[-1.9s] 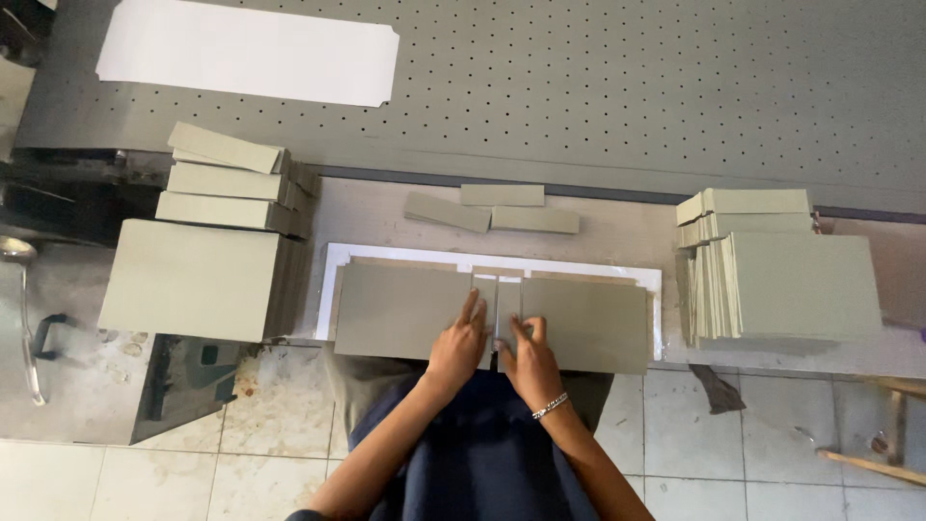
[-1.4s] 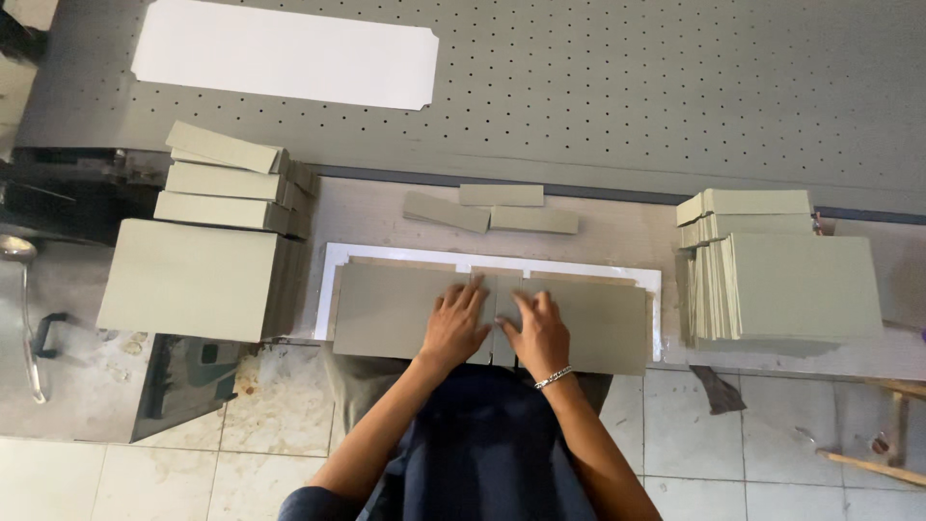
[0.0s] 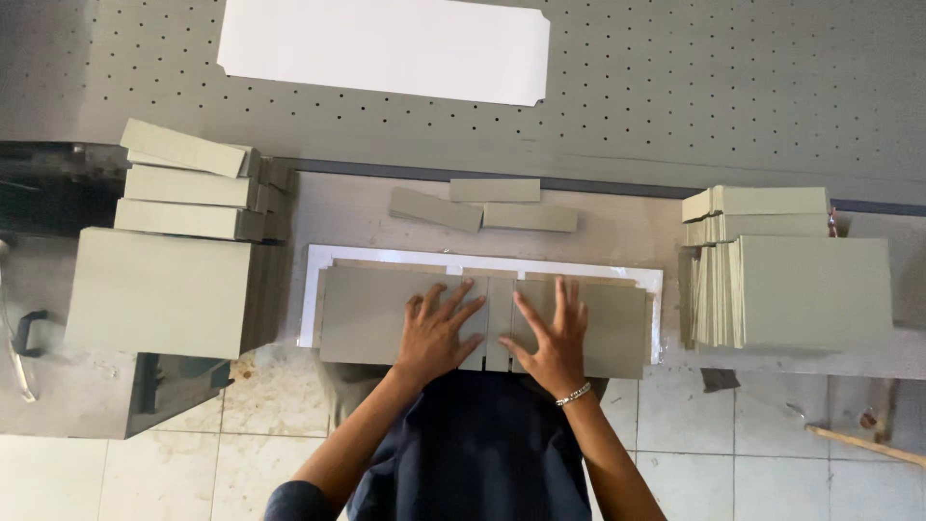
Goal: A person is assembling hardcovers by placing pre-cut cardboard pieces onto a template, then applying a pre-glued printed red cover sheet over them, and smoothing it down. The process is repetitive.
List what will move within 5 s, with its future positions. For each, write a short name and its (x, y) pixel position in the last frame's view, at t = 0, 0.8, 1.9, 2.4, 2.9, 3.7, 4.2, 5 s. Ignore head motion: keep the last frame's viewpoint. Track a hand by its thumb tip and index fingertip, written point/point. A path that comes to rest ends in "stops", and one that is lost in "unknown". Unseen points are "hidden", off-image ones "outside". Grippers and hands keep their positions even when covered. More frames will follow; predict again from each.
red cover sheet with white back: (383, 48) (383, 48) (681, 163) (757, 209) (838, 258) (447, 341) (448, 335) (465, 331)
left hand: (473, 333)/(483, 300) (470, 317)/(477, 290) (437, 155)/(457, 154) (541, 200)/(553, 202) (583, 283)/(596, 277) (268, 293)/(278, 284) (290, 298)/(287, 282) (299, 300)/(315, 274)
right hand: (501, 339)/(520, 292) (559, 173)/(583, 129) (884, 64)/outside unknown

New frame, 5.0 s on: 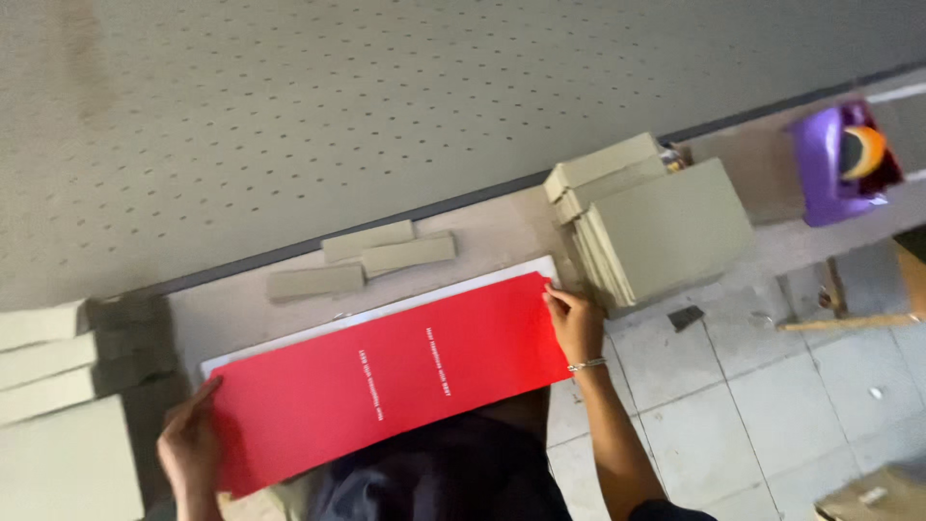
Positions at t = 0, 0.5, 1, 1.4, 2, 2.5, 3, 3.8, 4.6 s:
red cover sheet with white back: (394, 376) (408, 374) (413, 369) (414, 369) (387, 363) (402, 359) (388, 367) (397, 366) (334, 284)
left hand: (205, 416)/(212, 384) (228, 406)/(235, 374) (232, 403)/(247, 369) (233, 401)/(245, 372) (242, 397)/(240, 369) (480, 345)/(453, 301) (296, 363)/(256, 340) (398, 413)/(416, 396) (127, 353)/(127, 342)
right hand: (546, 295)/(547, 287) (551, 302)/(555, 286) (551, 297)/(557, 287) (554, 297)/(560, 284) (405, 343)/(406, 298) (490, 301)/(506, 256) (378, 366)/(380, 319) (447, 393)/(414, 386) (532, 186)/(547, 193)

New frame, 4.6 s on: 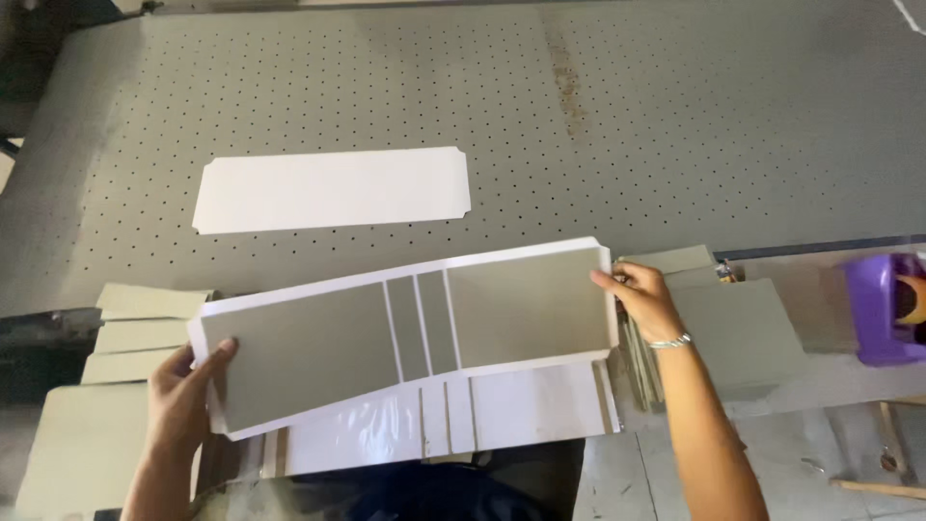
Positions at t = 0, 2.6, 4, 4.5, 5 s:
red cover sheet with white back: (414, 326) (815, 163) hidden hidden hidden
large grey cardboard panel: (304, 352) (774, 177) hidden hidden hidden
narrow grey cardboard strip: (407, 327) (821, 160) hidden hidden hidden
narrow grey cardboard strip: (437, 321) (836, 157) hidden hidden hidden
large grey cardboard panel: (738, 333) (543, 421) (555, 401) stops
large grey cardboard panel: (90, 449) (90, 449) (119, 443) (314, 446) (343, 428)
left hand: (231, 347)/(228, 339) (376, 500)/(380, 493) (137, 512)/(150, 452) (367, 475)/(385, 451) (383, 467)/(406, 443)
right hand: (594, 278)/(606, 287) (547, 457)/(529, 445) (489, 421)/(482, 385) (485, 416)/(478, 382) (483, 416)/(479, 380)

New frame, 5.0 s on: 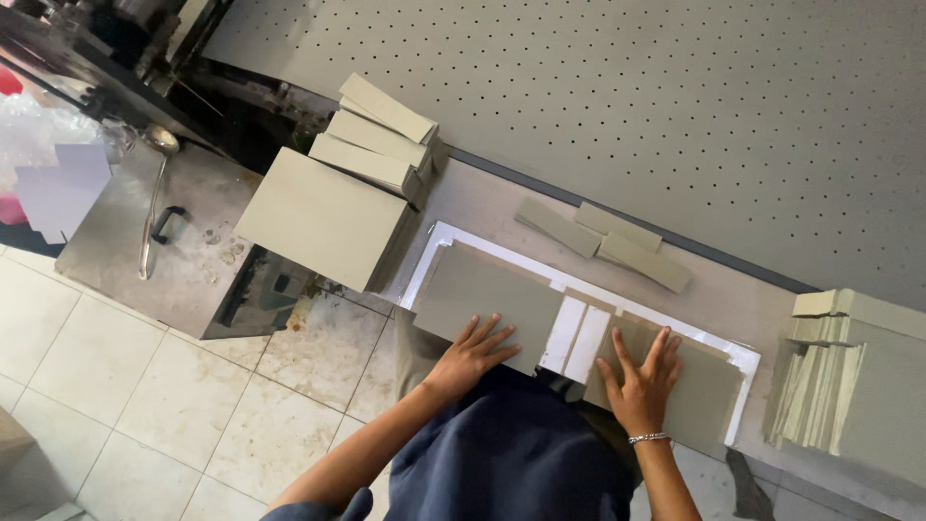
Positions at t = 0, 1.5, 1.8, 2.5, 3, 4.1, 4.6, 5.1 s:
large grey cardboard panel: (488, 307) (513, 308) (513, 308) (513, 308) (513, 308) (494, 304) (487, 303) (487, 303)
narrow grey cardboard strip: (557, 227) (569, 225) (571, 302) (568, 335) stops
narrow grey cardboard strip: (644, 262) (634, 254) (613, 329) (588, 348) stops
left hand: (488, 356)/(518, 347) (538, 231)/(556, 216) (561, 334)/(572, 300) (564, 351)/(568, 328) (568, 350)/(570, 327) (551, 344)/(567, 326) (559, 336)/(576, 316) (558, 326)/(569, 304)
right hand: (599, 363)/(616, 331) (640, 277)/(647, 256) (597, 346)/(614, 322) (575, 357)/(593, 334) (572, 349)/(590, 330) (605, 358)/(633, 333) (582, 347)/(602, 321) (602, 348)/(623, 314)

